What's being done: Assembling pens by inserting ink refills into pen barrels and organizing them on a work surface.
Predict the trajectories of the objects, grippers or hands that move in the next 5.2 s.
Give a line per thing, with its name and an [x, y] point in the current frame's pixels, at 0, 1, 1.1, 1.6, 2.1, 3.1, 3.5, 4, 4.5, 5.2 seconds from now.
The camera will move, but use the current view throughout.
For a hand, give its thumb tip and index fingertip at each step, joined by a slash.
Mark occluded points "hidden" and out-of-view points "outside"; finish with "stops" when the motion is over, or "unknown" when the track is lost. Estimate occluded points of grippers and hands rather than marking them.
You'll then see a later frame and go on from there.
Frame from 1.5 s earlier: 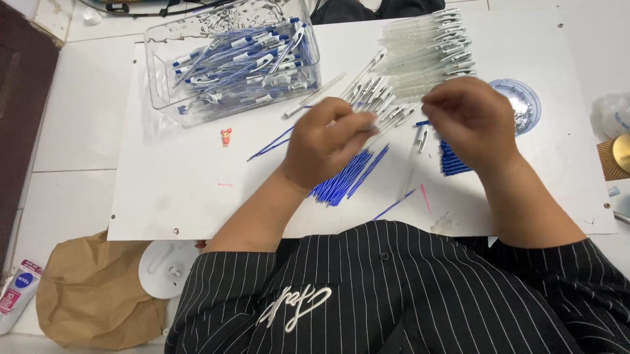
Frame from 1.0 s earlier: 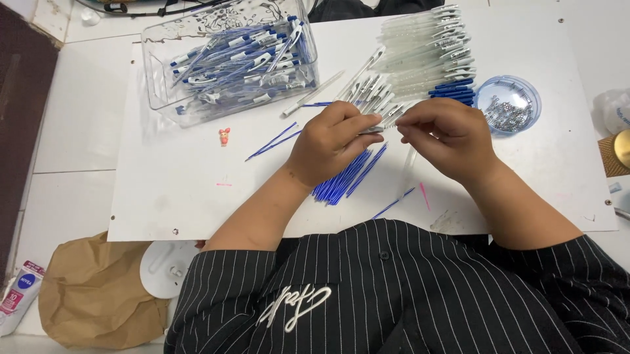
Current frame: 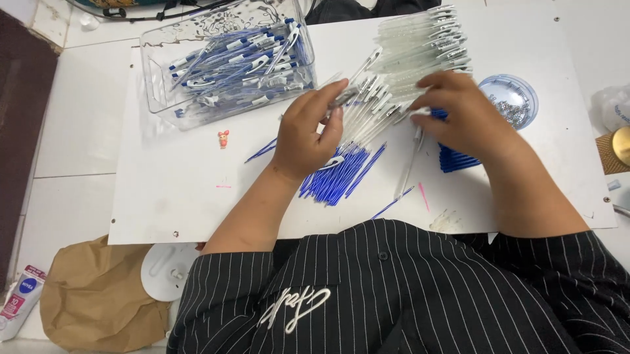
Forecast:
clear pen barrel with white clip: [337, 101] [354, 103] [357, 105] [369, 113] [361, 107] [361, 108] [364, 115] [371, 122] stops
thin blue ink refill: [367, 170] [391, 104] [394, 97] [451, 89] hidden hidden hidden hidden hidden hidden
blue pen plunger: hidden hidden hidden hidden hidden [411, 100] [401, 107] [405, 114] [403, 120] hidden
left hand: [339, 108]/[349, 81] [349, 112]/[358, 91] [349, 112]/[361, 91] [359, 119]/[372, 99] [354, 116]/[367, 92] [357, 118]/[364, 92] [359, 121]/[366, 102] [365, 128]/[375, 98] [367, 130]/[378, 94] [372, 132]/[378, 93]
right hand: [418, 115]/[412, 104] [393, 134]/[387, 133] [405, 117]/[401, 109] [432, 94]/[451, 84] [419, 109]/[414, 95] [422, 103]/[412, 89] [419, 103]/[408, 99] [414, 107]/[405, 105] [411, 111]/[396, 102] [408, 111]/[408, 128]

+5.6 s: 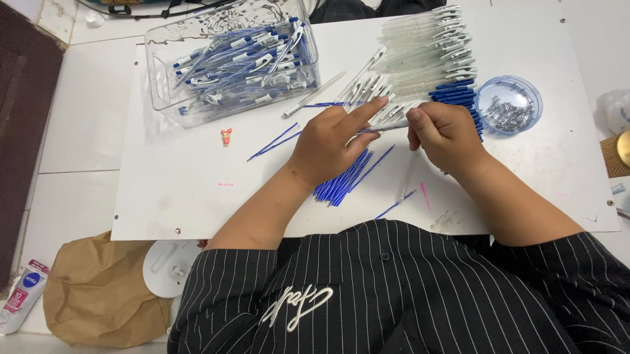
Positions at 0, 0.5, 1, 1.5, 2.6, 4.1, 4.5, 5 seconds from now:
clear pen barrel with white clip: [315, 93] [315, 93] [315, 93] [317, 97] [318, 88] [341, 101] [358, 104] [373, 115]
thin blue ink refill: [372, 168] [372, 168] [372, 168] [372, 168] [372, 168] [367, 173] [401, 146] [457, 101]
left hand: [375, 134]/[384, 96] [331, 87]/[335, 84] [288, 74]/[291, 56] [296, 111]/[306, 95] [327, 99]/[336, 91] [343, 104]/[348, 94] [356, 114]/[361, 97] [364, 124]/[375, 100]
right hand: [414, 107]/[414, 144] [431, 86]/[418, 110] [465, 71]/[464, 75] [505, 78]/[507, 77] [494, 100]/[494, 96] [381, 165]/[374, 158] [374, 169]/[369, 165] [444, 110]/[466, 95]

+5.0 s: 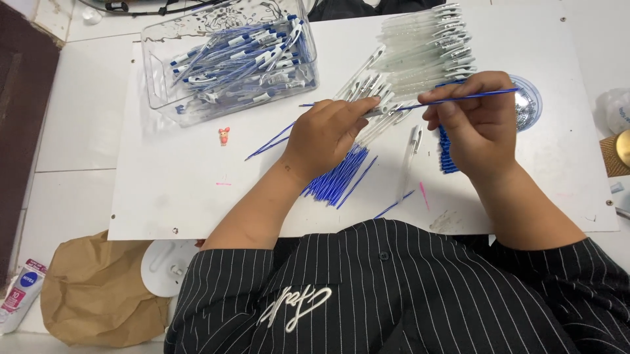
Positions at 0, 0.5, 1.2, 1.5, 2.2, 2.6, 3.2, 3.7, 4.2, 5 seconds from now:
clear pen barrel with white clip: [372, 113] [373, 115] [366, 109] [365, 110] [372, 114] [370, 116] [370, 115] [374, 124] [378, 127] [364, 113]
thin blue ink refill: [457, 98] [425, 106] hidden hidden hidden hidden hidden hidden hidden hidden
blue pen plunger: hidden hidden [437, 118] [430, 122] [417, 109] [403, 115] [407, 112] [404, 123] [406, 116] [410, 105]
left hand: [364, 123]/[375, 98] [364, 123]/[377, 102] [359, 116]/[368, 95] [360, 116]/[370, 99] [362, 119]/[376, 100] [363, 123]/[377, 102] [361, 122]/[375, 101] [370, 127]/[382, 95] [373, 129]/[387, 101] [360, 116]/[361, 107]
right hand: [444, 108]/[466, 93] [404, 129]/[405, 102] [438, 126]/[432, 116] [428, 131]/[423, 115] [417, 111]/[413, 104] [414, 116]/[404, 107] [416, 113]/[413, 106] [406, 119]/[399, 108] [407, 118]/[386, 105] [422, 104]/[419, 100]

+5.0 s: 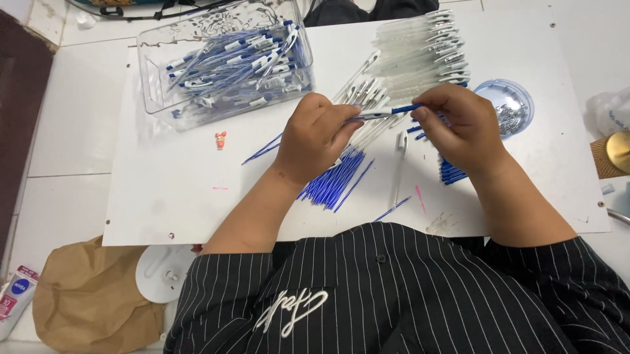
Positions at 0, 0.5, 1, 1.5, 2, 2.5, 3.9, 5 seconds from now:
clear pen barrel with white clip: [360, 116] [362, 121] [360, 117] [362, 116] [366, 117] [366, 114] [367, 119] [276, 56]
left hand: [357, 119]/[357, 111] [360, 123]/[360, 114] [359, 124]/[357, 111] [354, 122]/[358, 115] [359, 121]/[363, 112] [357, 120]/[362, 110] [360, 126]/[362, 120] [257, 67]/[269, 49]
right hand: [418, 107]/[415, 103] [413, 115]/[405, 113] [420, 106]/[413, 105] [423, 102]/[417, 101] [420, 101]/[414, 118] [420, 103]/[413, 104] [415, 111]/[410, 108] [489, 61]/[486, 37]

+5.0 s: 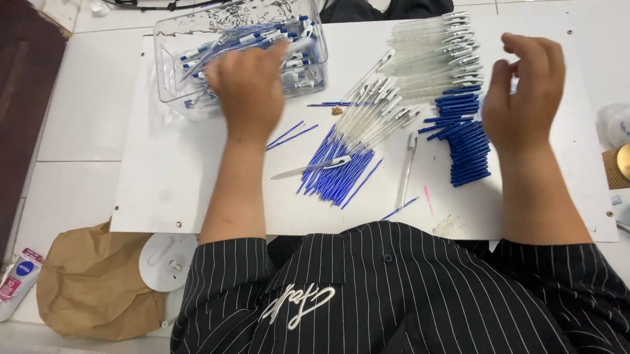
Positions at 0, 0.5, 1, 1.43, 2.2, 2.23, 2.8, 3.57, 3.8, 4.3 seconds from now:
clear pen barrel with white clip: hidden hidden hidden hidden [350, 108] [350, 108] [348, 113] [344, 107] [344, 106] [389, 92]
left hand: [271, 60]/[285, 42] [314, 89]/[307, 95] [299, 128]/[303, 121] [347, 116]/[340, 116] [342, 119]/[341, 117] [341, 119]/[340, 116] [340, 123]/[341, 112] [333, 114]/[335, 112] [334, 114]/[335, 113] [365, 112]/[385, 95]
right hand: [505, 64]/[504, 39] [508, 79]/[518, 85] [498, 110]/[507, 108] [499, 111]/[505, 106] [505, 102]/[506, 98] [506, 102]/[507, 97] [512, 103]/[507, 91] [495, 97]/[514, 106] [493, 99]/[516, 103] [481, 74]/[479, 63]

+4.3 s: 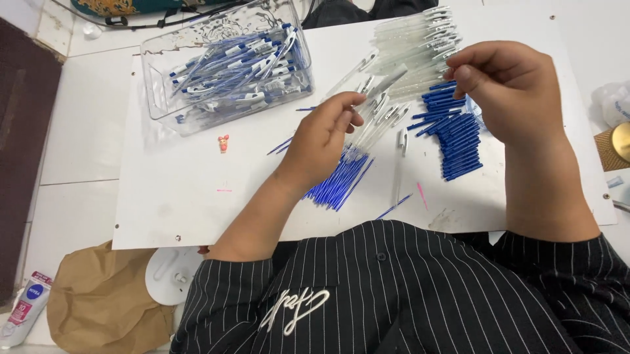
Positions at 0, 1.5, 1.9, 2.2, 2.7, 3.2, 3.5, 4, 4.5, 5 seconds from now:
clear pen barrel with white clip: [368, 94] [349, 93] [355, 102] [356, 95] [372, 104] [360, 97] [364, 105] [365, 103] [371, 110] [367, 104]
thin blue ink refill: hidden hidden hidden [417, 109] [466, 62] hidden hidden hidden hidden hidden
blue pen plunger: hidden hidden hidden hidden hidden hidden [420, 123] [429, 79] [421, 95] [419, 81]
left hand: [346, 116]/[365, 98] [340, 107]/[346, 93] [347, 114]/[352, 101] [345, 111]/[354, 93] [353, 122]/[366, 102] [349, 114]/[353, 97] [354, 118]/[359, 104] [354, 117]/[360, 100] [361, 123]/[372, 103] [354, 117]/[365, 97]
right hand: [458, 71]/[456, 60] [353, 196]/[345, 192] [354, 192]/[349, 189] [417, 111]/[420, 89] [481, 57]/[503, 45] [435, 113]/[432, 90] [419, 132]/[412, 122] [422, 85]/[424, 79] [410, 104]/[408, 92] [439, 69]/[433, 63]

